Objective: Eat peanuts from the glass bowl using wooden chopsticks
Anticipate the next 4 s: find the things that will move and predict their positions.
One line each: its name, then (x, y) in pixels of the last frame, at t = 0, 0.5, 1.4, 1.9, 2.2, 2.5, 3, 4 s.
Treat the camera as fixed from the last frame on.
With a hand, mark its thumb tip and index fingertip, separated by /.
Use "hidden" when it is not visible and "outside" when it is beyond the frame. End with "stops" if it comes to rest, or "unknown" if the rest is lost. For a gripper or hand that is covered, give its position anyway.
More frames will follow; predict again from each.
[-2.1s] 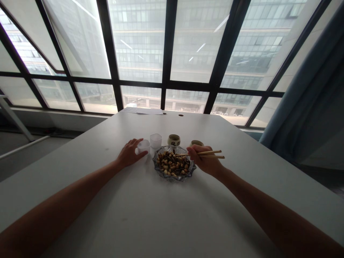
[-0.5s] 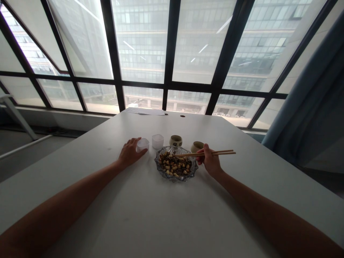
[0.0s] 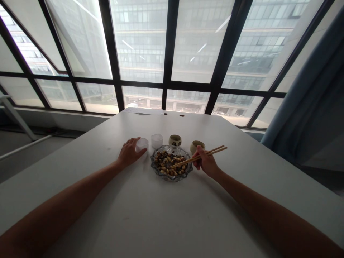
wooden chopsticks: (199, 157) (205, 153) (203, 150) (202, 155) (203, 157) (203, 158) (203, 158) (214, 151)
translucent plastic cup: (142, 145) (142, 144) (143, 145) (143, 146) (147, 149) stops
left hand: (145, 149)/(141, 138) (144, 148)/(140, 137) (144, 148)/(140, 137) (144, 148)/(139, 137) (149, 144)/(144, 131) (160, 142)/(157, 129) (160, 143)/(163, 129) (183, 149)/(176, 138)
right hand: (198, 144)/(195, 156) (201, 142)/(195, 154) (198, 140)/(194, 151) (200, 144)/(194, 153) (202, 147)/(194, 155) (201, 148)/(193, 156) (203, 148)/(193, 155) (210, 142)/(203, 149)

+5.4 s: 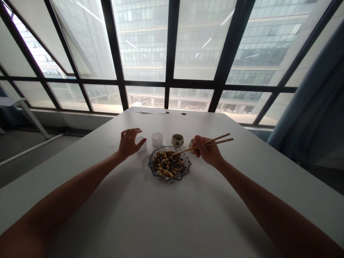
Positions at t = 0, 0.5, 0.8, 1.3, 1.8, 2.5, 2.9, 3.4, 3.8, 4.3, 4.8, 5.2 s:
wooden chopsticks: (202, 145) (204, 148) (201, 150) (202, 147) (205, 143) (210, 145) (168, 147) (174, 170) (183, 163) (188, 159) (205, 146) (206, 144)
left hand: (146, 139)/(143, 132) (146, 144)/(139, 134) (147, 145)/(140, 135) (148, 146)/(140, 134) (148, 148)/(140, 137) (149, 150)/(144, 139) (149, 152)/(145, 139) (149, 150)/(144, 139) (148, 149)/(144, 139) (148, 149)/(143, 139) (147, 149)/(142, 138) (147, 148)/(140, 136)
right hand: (196, 136)/(194, 148) (194, 139)/(193, 151) (187, 145)/(192, 157) (192, 137)/(194, 150) (203, 129)/(203, 141) (201, 136)/(196, 146) (158, 144)/(161, 149) (164, 167)/(165, 167) (174, 158)/(176, 161) (179, 153)/(180, 157) (192, 141)/(197, 152) (196, 136)/(197, 148)

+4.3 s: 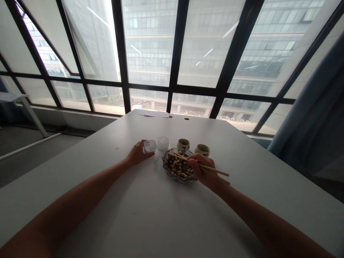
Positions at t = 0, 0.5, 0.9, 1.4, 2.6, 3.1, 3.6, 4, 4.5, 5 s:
wooden chopsticks: (198, 165) (215, 152) (216, 150) (210, 149) (201, 152) (207, 150) (205, 147) (205, 151) (203, 152) (209, 145)
right hand: (190, 158)/(189, 163) (203, 146)/(206, 158) (207, 142)/(206, 154) (203, 139)/(202, 151) (194, 142)/(197, 157) (198, 138)/(200, 154) (191, 144)/(196, 152) (191, 145)/(196, 156) (189, 149)/(194, 156) (197, 139)/(198, 149)

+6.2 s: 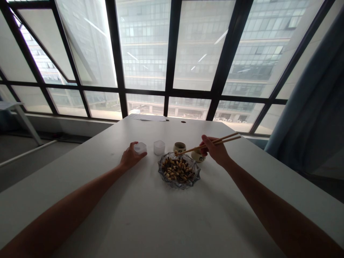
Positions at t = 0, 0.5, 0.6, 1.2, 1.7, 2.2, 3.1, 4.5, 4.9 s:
wooden chopsticks: (210, 145) (211, 144) (211, 143) (215, 142) (225, 138) (227, 138) (235, 134) (216, 167) (236, 165)
left hand: (146, 153)/(138, 143) (158, 147)/(153, 135) (164, 149)/(159, 136) (165, 149)/(170, 136) (172, 147)/(166, 136) (203, 161)/(200, 143) (204, 162)/(201, 143) (145, 153)/(135, 143) (144, 154)/(136, 144)
right hand: (200, 135)/(201, 146) (202, 134)/(202, 146) (201, 134)/(203, 146) (204, 132)/(203, 145) (215, 127)/(216, 141) (218, 130)/(219, 142) (221, 124)/(222, 139) (218, 155)/(213, 165) (232, 152)/(224, 159)

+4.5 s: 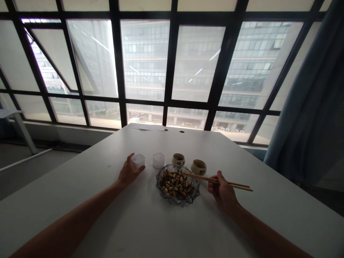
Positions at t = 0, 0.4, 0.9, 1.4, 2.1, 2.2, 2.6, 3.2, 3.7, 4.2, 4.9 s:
wooden chopsticks: (216, 181) (235, 179) (230, 177) (208, 177) (206, 177) (209, 172) (213, 165) (210, 168) (208, 170) (208, 176) (211, 178)
translucent plastic cup: (138, 161) (140, 161) (140, 162) (140, 162) (141, 162) (141, 162) (141, 163) (142, 162) (142, 162) (144, 164) (145, 165)
left hand: (143, 165)/(134, 154) (142, 165)/(134, 154) (143, 166)/(135, 155) (143, 166)/(136, 155) (143, 166)/(137, 156) (143, 166)/(136, 157) (144, 167)/(137, 159) (145, 167)/(138, 158) (144, 168)/(139, 156) (143, 168)/(143, 157) (145, 170)/(143, 157)
right hand: (217, 169)/(213, 179) (231, 166)/(223, 172) (222, 162)/(216, 175) (197, 167)/(196, 179) (196, 167)/(200, 181) (198, 163)/(200, 177) (199, 159)/(202, 170) (199, 159)/(200, 170) (203, 159)/(201, 169) (208, 165)/(203, 173) (207, 166)/(202, 175)

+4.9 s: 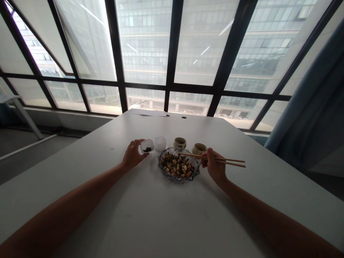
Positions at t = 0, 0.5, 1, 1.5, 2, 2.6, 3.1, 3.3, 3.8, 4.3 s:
wooden chopsticks: (212, 159) (206, 160) (207, 157) (208, 158) (208, 159) (208, 157) (210, 164) (209, 165) (210, 162) (220, 154)
left hand: (147, 152)/(145, 141) (147, 152)/(145, 141) (147, 150)/(142, 139) (143, 150)/(143, 139) (146, 148)/(138, 140) (147, 147)/(139, 134) (165, 142)/(160, 132) (166, 145)/(164, 131) (163, 144)/(159, 129) (185, 148)/(176, 140)
right hand: (208, 148)/(202, 157) (199, 150)/(196, 160) (208, 145)/(204, 155) (209, 148)/(203, 155) (207, 147)/(202, 156) (209, 145)/(204, 155) (205, 155)/(199, 161) (203, 157)/(198, 163) (207, 152)/(200, 159) (222, 143)/(212, 150)

